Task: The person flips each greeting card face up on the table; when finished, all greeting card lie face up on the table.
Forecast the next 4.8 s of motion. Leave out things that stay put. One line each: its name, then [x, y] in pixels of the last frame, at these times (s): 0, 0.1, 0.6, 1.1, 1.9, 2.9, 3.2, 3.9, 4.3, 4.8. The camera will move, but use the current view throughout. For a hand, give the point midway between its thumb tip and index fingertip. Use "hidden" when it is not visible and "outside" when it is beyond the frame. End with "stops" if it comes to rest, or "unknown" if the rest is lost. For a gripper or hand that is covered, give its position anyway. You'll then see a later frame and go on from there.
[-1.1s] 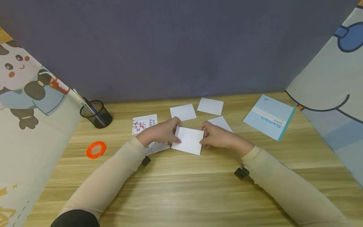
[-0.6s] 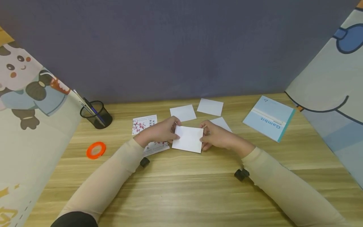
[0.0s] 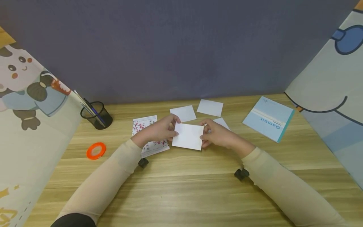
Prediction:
white greeting card with plum blossom print: [188, 137] [188, 136] [189, 131] [190, 129] [191, 126] [193, 122] [192, 125] [191, 127] stops
left hand: [180, 129] [180, 128] [180, 124] [180, 124] [183, 124] [185, 128] [184, 129] [183, 131] [183, 133] [179, 121]
right hand: [202, 131] [202, 130] [202, 125] [203, 122] [208, 115] [204, 119] [204, 124] stops

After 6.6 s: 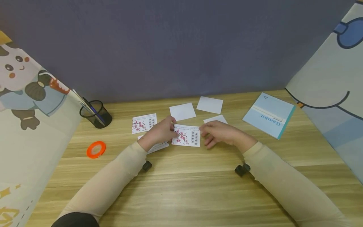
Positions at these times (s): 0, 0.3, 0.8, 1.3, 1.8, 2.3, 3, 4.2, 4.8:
white greeting card with plum blossom print: [216, 120] [216, 120] [216, 120] [215, 127] stops
left hand: [179, 129] [179, 128] [180, 127] [196, 122] [210, 120] [214, 122] [214, 125] [214, 119] [214, 118]
right hand: [202, 130] [203, 131] [209, 124] [218, 122] [226, 123] [230, 126] [226, 130] stops

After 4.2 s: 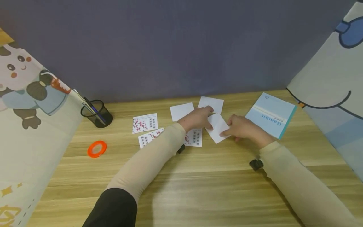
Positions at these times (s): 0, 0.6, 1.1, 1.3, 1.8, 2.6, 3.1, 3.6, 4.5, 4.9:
white greeting card with plum blossom print: [217, 128] [217, 126] [217, 122] [217, 119] [214, 115] [212, 112] [213, 109] [216, 111] [218, 121] [217, 121]
left hand: [215, 118] [214, 118] [211, 116] [211, 115] [207, 112] [204, 111] [205, 110] [206, 114] [209, 122] [209, 121]
right hand: [227, 131] [227, 132] [228, 124] [228, 121] [226, 113] [227, 111] [225, 108] [226, 111] [225, 109] [227, 108]

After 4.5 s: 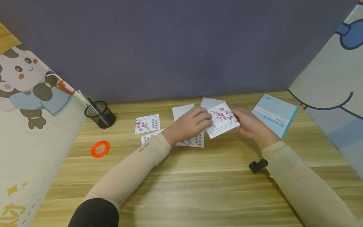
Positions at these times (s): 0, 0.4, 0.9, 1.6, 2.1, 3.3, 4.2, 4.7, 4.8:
white greeting card with plum blossom print: [221, 120] [219, 121] [219, 121] [219, 121] [219, 121] [220, 125] [222, 127] [218, 130] [218, 130]
left hand: [211, 122] [211, 121] [210, 120] [209, 120] [209, 124] [187, 104] [178, 105] stops
right hand: [227, 109] [229, 109] [230, 108] [228, 112] [229, 111] [230, 117] [233, 120] [236, 118] [235, 117]

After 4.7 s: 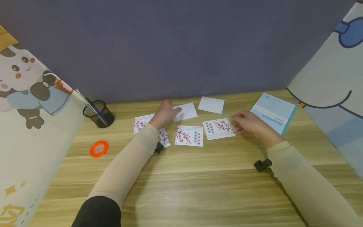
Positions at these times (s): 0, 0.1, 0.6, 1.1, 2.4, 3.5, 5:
right hand: [235, 117] [234, 116] [221, 111] [205, 105] [197, 104] [196, 104] [196, 109]

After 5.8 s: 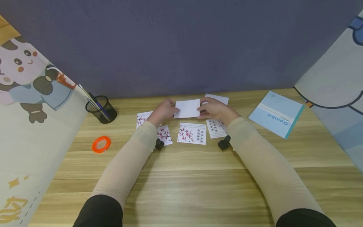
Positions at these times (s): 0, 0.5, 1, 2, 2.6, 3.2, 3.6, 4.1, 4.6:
white greeting card with plum blossom print: [187, 108] [187, 109] [188, 109] [192, 103] [193, 101] [193, 94] [193, 91] [196, 96] [199, 99]
left hand: [178, 107] [178, 112] [178, 107] [181, 100] [183, 100] [182, 97] [184, 96] [186, 100] [186, 103]
right hand: [200, 106] [200, 107] [200, 106] [205, 100] [207, 97] [207, 96] [207, 96] [207, 94] [207, 92]

